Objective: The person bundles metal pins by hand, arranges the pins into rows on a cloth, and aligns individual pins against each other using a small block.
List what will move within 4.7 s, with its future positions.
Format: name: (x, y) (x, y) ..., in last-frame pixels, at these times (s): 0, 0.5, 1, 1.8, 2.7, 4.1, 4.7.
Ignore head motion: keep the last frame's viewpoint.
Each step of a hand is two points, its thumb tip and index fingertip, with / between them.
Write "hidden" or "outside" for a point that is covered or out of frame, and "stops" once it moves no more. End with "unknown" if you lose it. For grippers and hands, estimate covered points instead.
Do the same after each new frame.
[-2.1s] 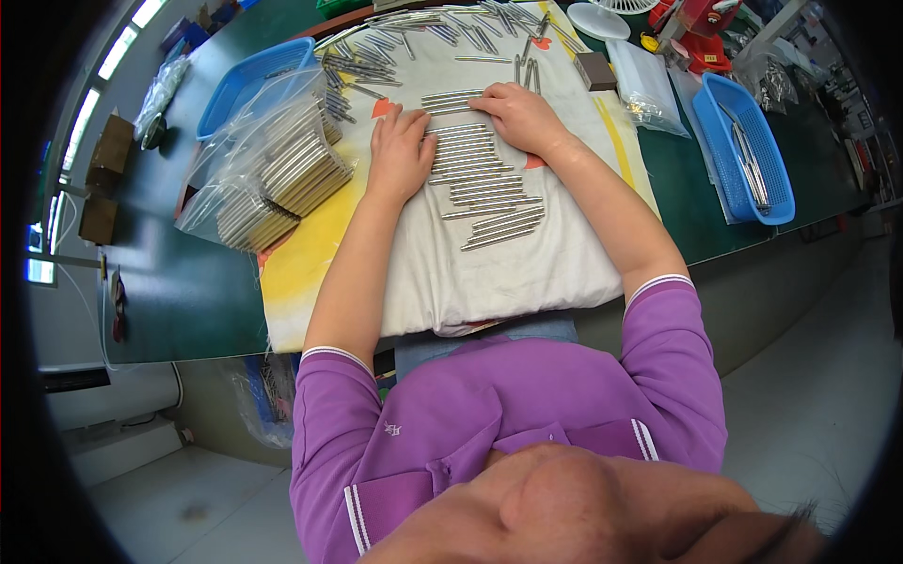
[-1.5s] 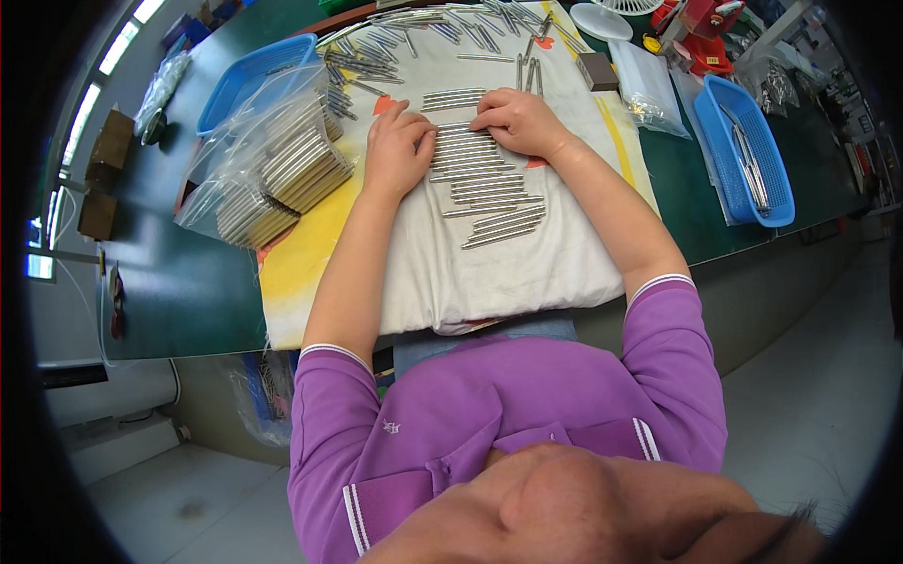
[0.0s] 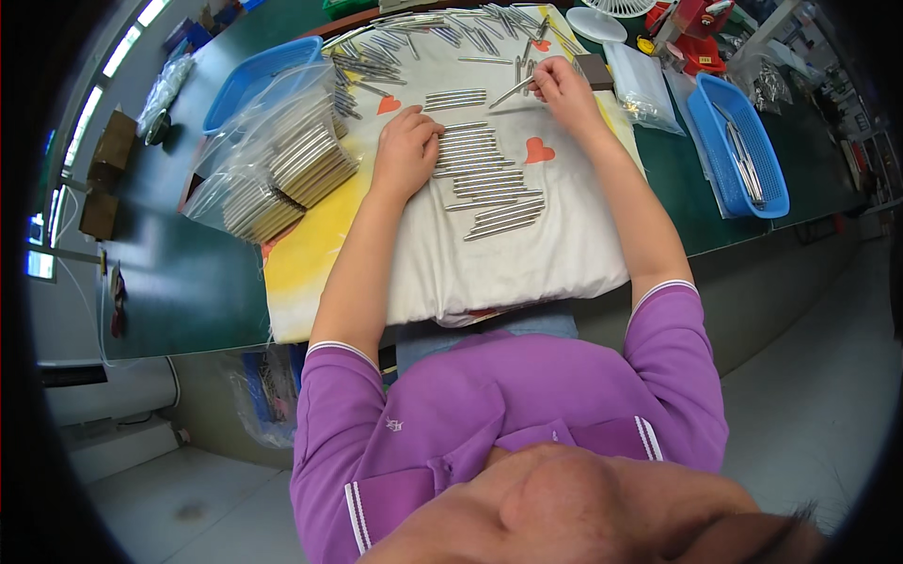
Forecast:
silver metal pin: (514, 92) (752, 164) hidden hidden hidden hidden hidden
silver metal pin: hidden hidden hidden hidden hidden (457, 123) (477, 118)
right hand: (535, 73)/(537, 75) (771, 150)/(776, 153) (547, 113)/(533, 104) (497, 137)/(476, 128) (501, 128)/(476, 113) (498, 128)/(481, 121) (503, 112)/(504, 104)

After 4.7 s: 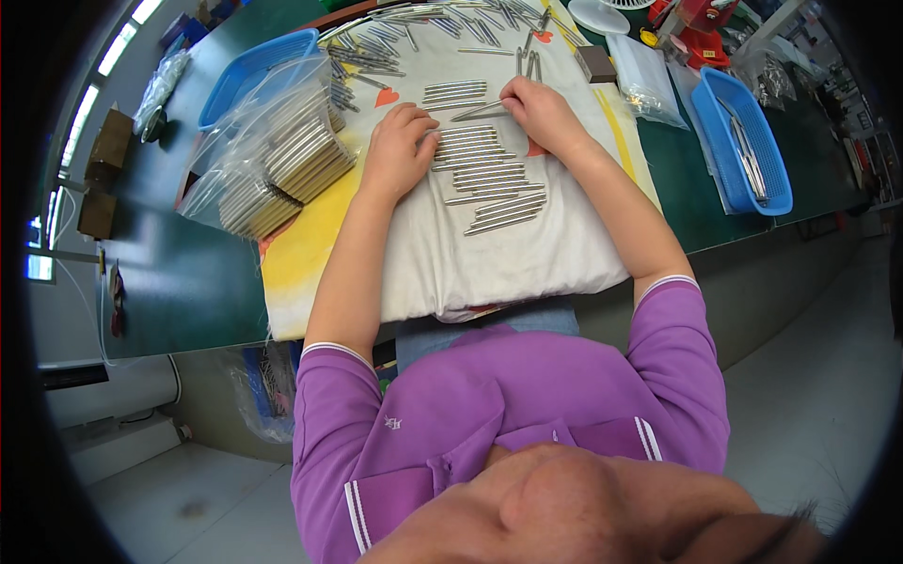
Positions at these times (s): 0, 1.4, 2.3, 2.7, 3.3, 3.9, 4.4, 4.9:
left hand: (433, 136)/(435, 122) (436, 144)/(434, 119) (434, 149)/(436, 139) (434, 149)/(438, 130) (434, 155)/(437, 149) (436, 161)/(436, 138) stops
right hand: (504, 104)/(504, 95) (492, 118)/(470, 105) (507, 117)/(481, 104) (502, 125)/(485, 125) (502, 123)/(481, 118) (510, 138)/(488, 129) (509, 134)/(486, 122) (511, 140)/(486, 135)

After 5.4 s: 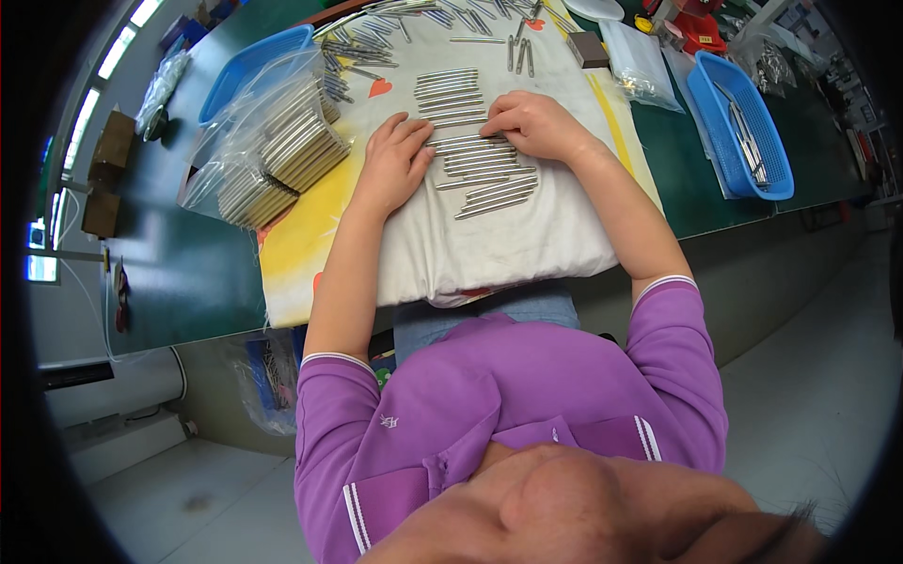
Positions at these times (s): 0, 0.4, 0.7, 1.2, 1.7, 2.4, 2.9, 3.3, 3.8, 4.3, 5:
left hand: (428, 151)/(429, 129) (429, 153)/(433, 138) (431, 152)/(434, 135) (425, 152)/(424, 134) (435, 168)/(435, 144) (433, 166)/(433, 140) (434, 169)/(435, 145) (436, 169)/(435, 140) (436, 168)/(435, 134) (433, 159)/(428, 127) (435, 158)/(428, 126)
right hand: (505, 131)/(487, 133) (503, 127)/(482, 124) (503, 124)/(486, 121) (493, 126)/(479, 120) (508, 136)/(499, 129) (495, 127)/(488, 120) (497, 124)/(481, 119) (499, 122)/(481, 118) (497, 121)/(478, 114) (494, 128)/(474, 125) (511, 145)/(502, 140)

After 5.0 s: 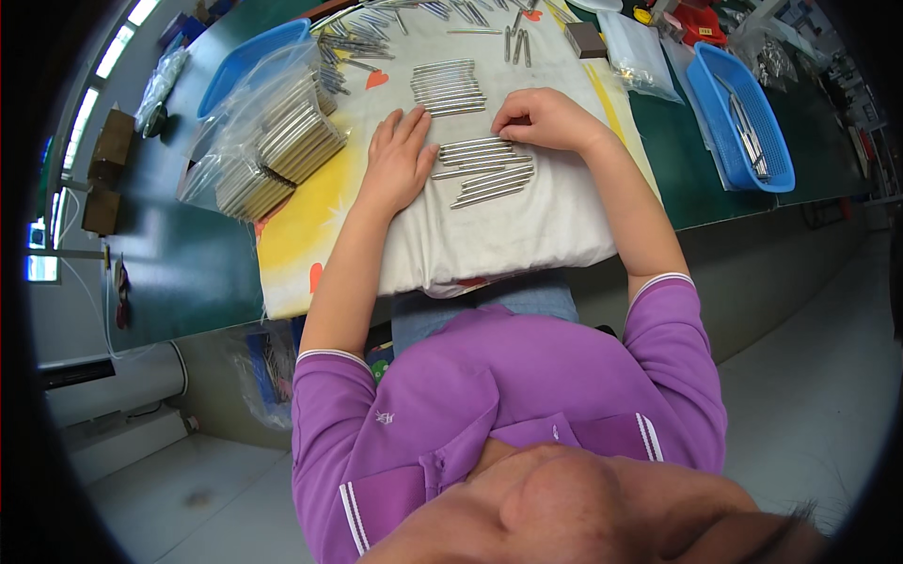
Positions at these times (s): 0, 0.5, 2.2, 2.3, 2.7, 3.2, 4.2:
silver metal pin: (470, 141) (460, 142) (469, 109) (531, 73) (733, 109) hidden hidden
silver metal pin: hidden hidden (472, 138) (469, 132) (466, 126) (462, 119) (454, 113)
silver metal pin: hidden hidden hidden hidden (477, 143) (477, 143) (454, 134)
left hand: (432, 148)/(425, 116) (436, 153)/(434, 123) (440, 160)/(450, 136) (439, 163)/(449, 136) (435, 152)/(437, 126) (432, 150)/(427, 116) (427, 162)/(428, 130)
right hand: (508, 135)/(499, 129) (492, 134)/(482, 128) (497, 99)/(501, 96) (567, 68)/(572, 66) (755, 122)/(759, 126) (715, 92)/(717, 87) (488, 128)/(485, 122)

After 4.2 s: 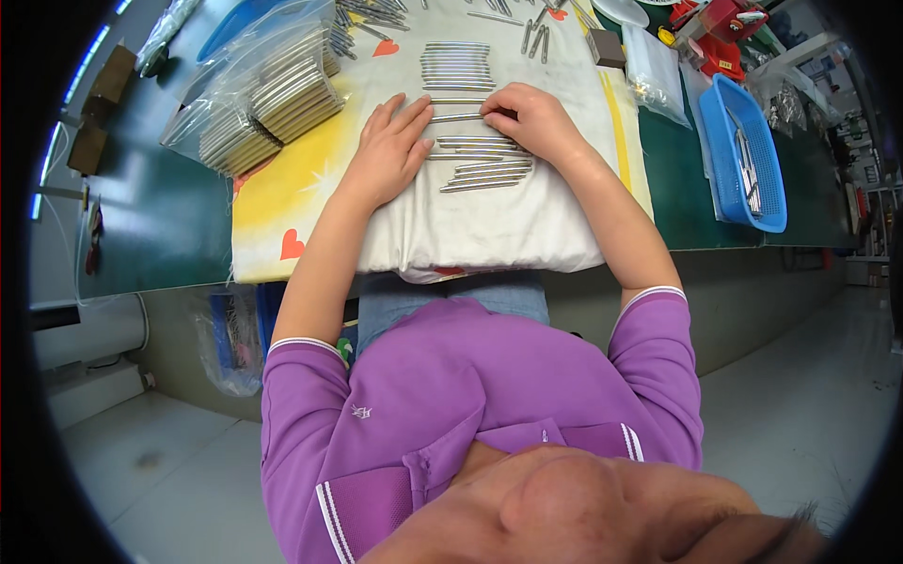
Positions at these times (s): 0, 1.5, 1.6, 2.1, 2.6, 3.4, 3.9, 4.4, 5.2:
silver metal pin: (473, 138) (473, 138) (473, 138) (473, 138) (473, 134) (466, 117) (466, 115) stops
left hand: (423, 141)/(429, 109) (436, 132)/(433, 93) (440, 130)/(433, 90) (429, 127)/(433, 104) (435, 147)/(443, 125) (438, 146)/(435, 109) (433, 144)/(439, 121) (432, 122)/(433, 97) (435, 103)/(437, 91)
right hand: (492, 116)/(490, 111) (499, 106)/(496, 96) (501, 101)/(501, 94) (507, 130)/(507, 125) (511, 136)/(509, 130) (498, 117)/(501, 110) (498, 112)/(500, 108) (503, 97)/(503, 93) (493, 87)/(498, 82)

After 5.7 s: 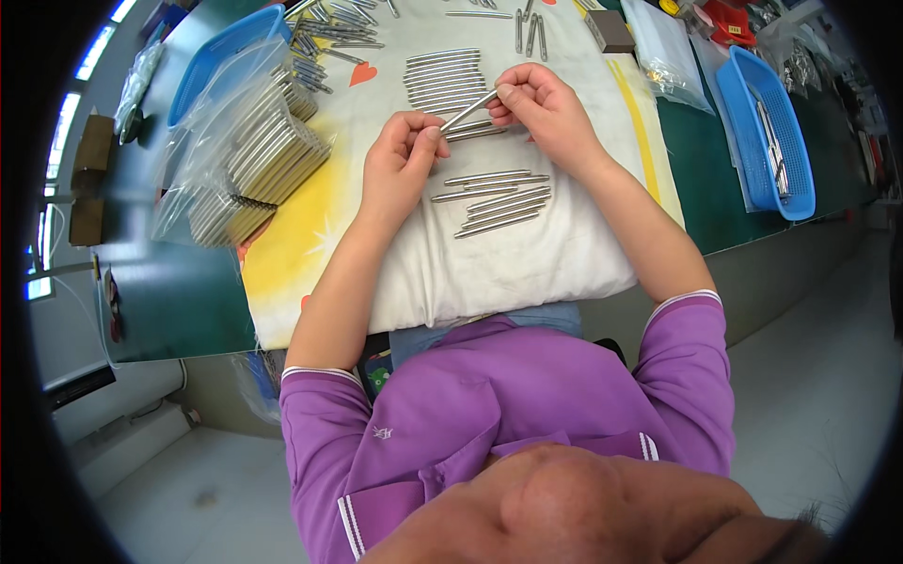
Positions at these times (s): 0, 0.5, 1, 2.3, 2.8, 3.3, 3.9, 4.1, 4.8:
silver metal pin: (468, 110) (474, 112) (477, 118) (477, 115) (455, 113) (460, 119) (458, 116) (455, 117) (486, 100)
silver metal pin: (487, 176) (487, 176) (487, 176) (487, 176) (487, 176) (488, 174) (482, 154) stops
left hand: (435, 130)/(439, 126) (451, 146)/(456, 123) (465, 159)/(464, 129) (449, 141)/(466, 131) (416, 125)/(418, 113) (450, 167)/(442, 161) (429, 147)/(422, 136) (419, 140)/(416, 127) (424, 142)/(422, 132)
right hand: (500, 87)/(498, 86) (499, 91)/(491, 83) (487, 117)/(483, 81) (489, 109)/(482, 86) (492, 109)/(493, 103) (503, 134)/(506, 127) (501, 124)/(500, 116) (496, 117)/(495, 108) (520, 87)/(525, 85)

